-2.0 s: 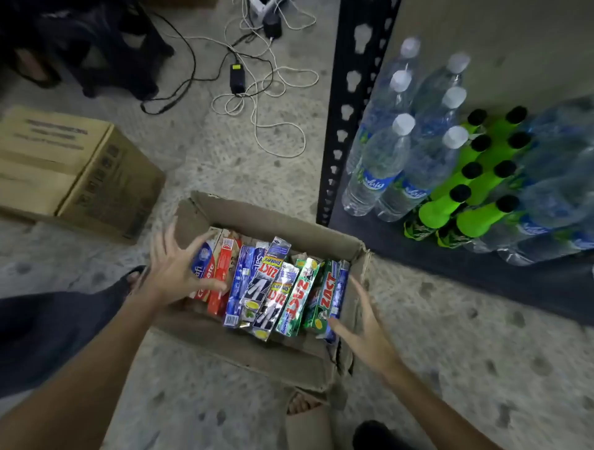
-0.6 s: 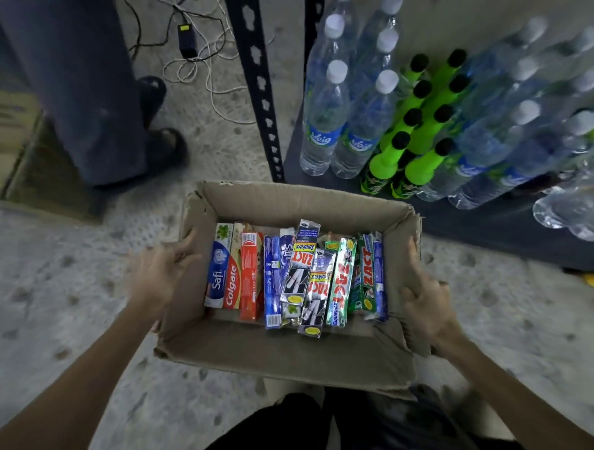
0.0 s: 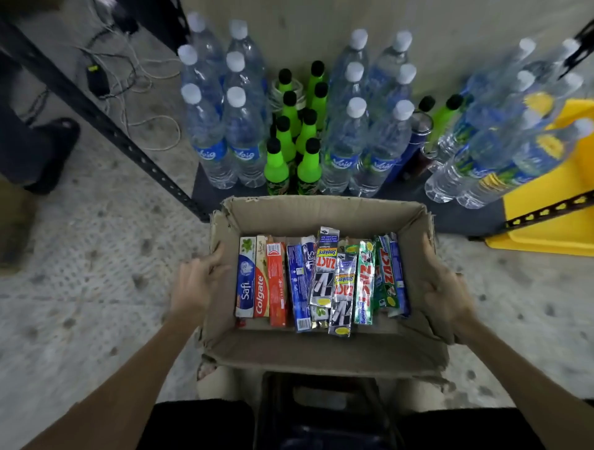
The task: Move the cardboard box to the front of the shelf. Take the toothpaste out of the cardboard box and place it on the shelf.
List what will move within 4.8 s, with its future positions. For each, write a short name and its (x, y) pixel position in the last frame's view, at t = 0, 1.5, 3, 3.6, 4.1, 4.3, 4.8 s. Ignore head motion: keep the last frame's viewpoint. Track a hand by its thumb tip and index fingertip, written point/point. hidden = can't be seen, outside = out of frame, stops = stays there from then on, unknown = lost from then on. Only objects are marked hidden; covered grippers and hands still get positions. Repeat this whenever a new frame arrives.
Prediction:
open cardboard box: (323, 286) (334, 289) (345, 289) stops
Zact Smokers toothpaste box: (325, 266) (325, 266) (327, 243) (344, 91) outside outside outside
green Zact toothpaste box: (365, 282) (365, 282) (380, 253) outside hidden outside outside
left hand: (228, 264)/(220, 242) (248, 278)/(235, 230) (323, 266)/(325, 236) (331, 144)/(334, 53) unknown
right hand: (430, 288)/(426, 232) (416, 287)/(427, 245) (381, 273)/(389, 247) (575, 169)/outside unknown

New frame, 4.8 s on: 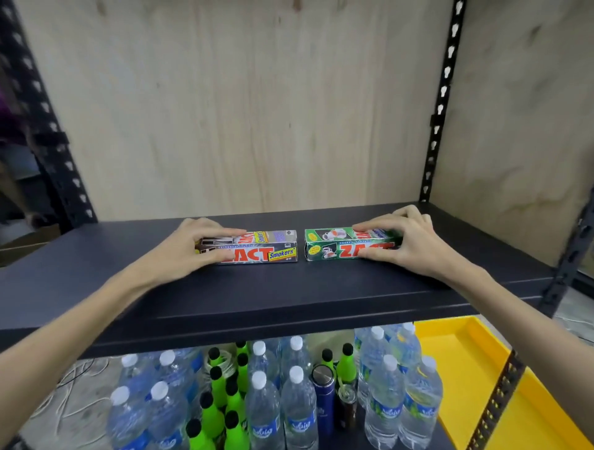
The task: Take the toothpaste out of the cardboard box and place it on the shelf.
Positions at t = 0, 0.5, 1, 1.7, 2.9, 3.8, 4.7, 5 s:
Zact Smokers toothpaste box: (247, 248) (275, 215) (277, 208) (281, 204) stops
green Zact toothpaste box: (353, 245) (358, 210) (349, 204) stops
Zact Smokers toothpaste box: outside outside outside outside outside outside outside (326, 448)
left hand: (232, 251)/(242, 230) (265, 215)/(268, 202) (270, 207)/(267, 194) (295, 239)/(278, 204) outside outside outside outside/(216, 421)
right hand: (361, 251)/(355, 224) (367, 214)/(363, 196) (358, 208)/(356, 190) (346, 230)/(356, 197) outside outside outside outside/(342, 426)

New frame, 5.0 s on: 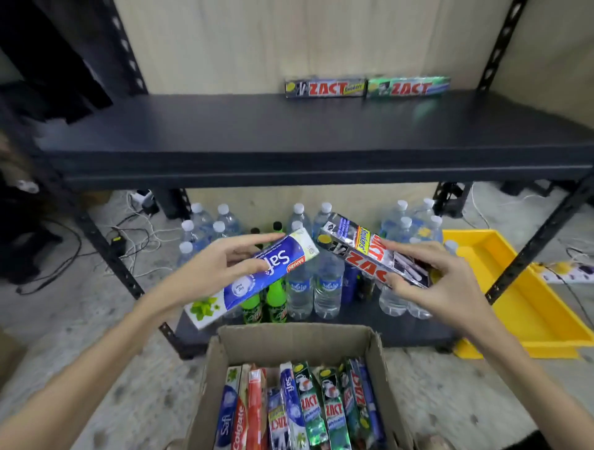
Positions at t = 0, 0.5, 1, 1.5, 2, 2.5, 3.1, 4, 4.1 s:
blue and white Safi toothpaste box: (252, 278) (270, 138) (292, 129) (312, 104) (314, 101) (321, 94) stops
Zact Smokers toothpaste box: (374, 252) (431, 114) (421, 100) (413, 90) (413, 89) (420, 72) stops
green Zact toothpaste box: (333, 408) (333, 408) (333, 408) (333, 408) (333, 408) (333, 408) (333, 408) (333, 408) (325, 392)
left hand: (270, 265)/(284, 232) (297, 105)/(317, 96) (341, 94)/(342, 89) (359, 80)/(347, 83) (355, 88)/(351, 72) (363, 99)/(364, 79) (293, 333)/(281, 311) (291, 408)/(275, 384) (288, 413)/(272, 381)
right hand: (391, 284)/(385, 245) (447, 135)/(443, 96) (436, 102)/(429, 82) (427, 90)/(423, 74) (426, 91)/(424, 71) (420, 98)/(422, 73) (325, 344)/(329, 319) (320, 426)/(339, 373) (320, 425)/(338, 375)

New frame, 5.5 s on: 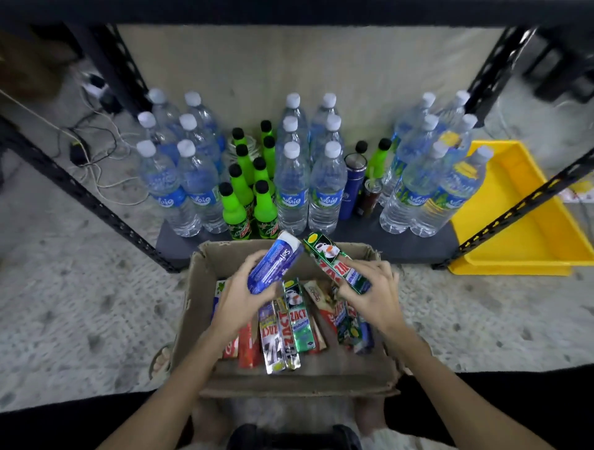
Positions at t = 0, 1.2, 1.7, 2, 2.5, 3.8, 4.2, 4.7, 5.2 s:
blue and white Safi toothpaste box: (274, 264) outside outside outside outside stops
green Zact toothpaste box: (337, 264) outside outside outside outside stops
green Zact toothpaste box: (299, 315) (299, 315) (299, 315) (299, 315) (299, 315) (299, 315) (297, 302) (297, 296) (255, 223)
green Zact toothpaste box: (348, 323) (348, 323) (348, 323) (348, 323) (348, 323) (348, 323) (344, 297) (343, 296) (389, 222)
left hand: (276, 289)/(270, 255) outside outside outside outside (312, 310)/(289, 286) (318, 317)/(295, 286) (300, 309)/(292, 286) (257, 238)/(250, 192)
right hand: (341, 285)/(342, 259) outside outside outside outside (329, 332)/(348, 297) (336, 333)/(348, 295) (341, 311)/(349, 293) (396, 239)/(405, 214)

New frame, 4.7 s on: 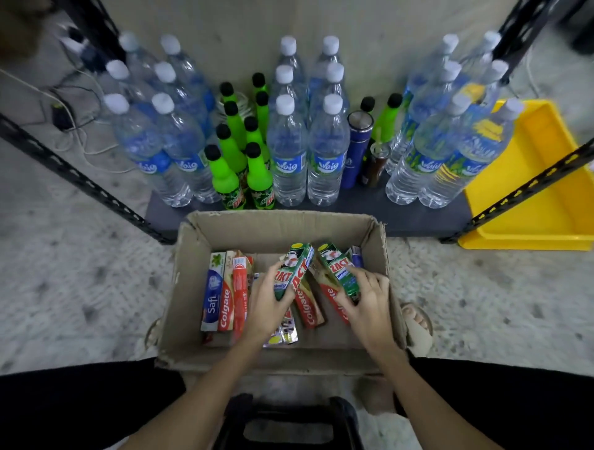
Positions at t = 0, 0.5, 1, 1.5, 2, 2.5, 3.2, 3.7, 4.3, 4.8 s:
green Zact toothpaste box: (292, 272) (230, 189) hidden outside outside outside stops
green Zact toothpaste box: (341, 273) (388, 185) hidden outside outside outside stops
red and cream Colgate toothpaste box: (308, 302) (308, 302) (308, 302) (308, 302) (308, 302) (308, 302) (308, 302) (308, 302) (308, 302) (300, 267)
red and cream Colgate toothpaste box: (329, 290) (329, 290) (329, 290) (329, 290) (329, 290) (329, 290) (329, 290) (329, 290) (329, 290) (321, 267)
left hand: (295, 286)/(287, 262) (233, 207)/(224, 151) unknown
right hand: (338, 288)/(347, 269) (401, 209)/(413, 178) unknown

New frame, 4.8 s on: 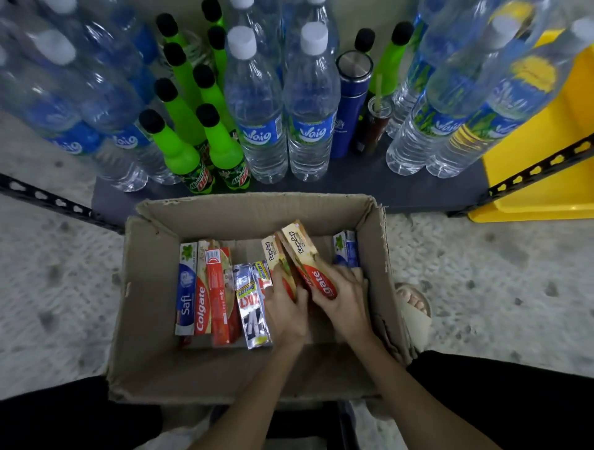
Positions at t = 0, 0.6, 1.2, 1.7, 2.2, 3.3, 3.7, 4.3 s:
red and cream Colgate toothpaste box: (280, 268) (114, 365) hidden hidden hidden hidden hidden hidden
red and cream Colgate toothpaste box: (308, 261) (332, 231) hidden hidden hidden hidden hidden hidden
left hand: (300, 286)/(279, 263) (219, 271)/(195, 219) unknown
right hand: (312, 289)/(318, 257) (349, 251)/(352, 190) unknown

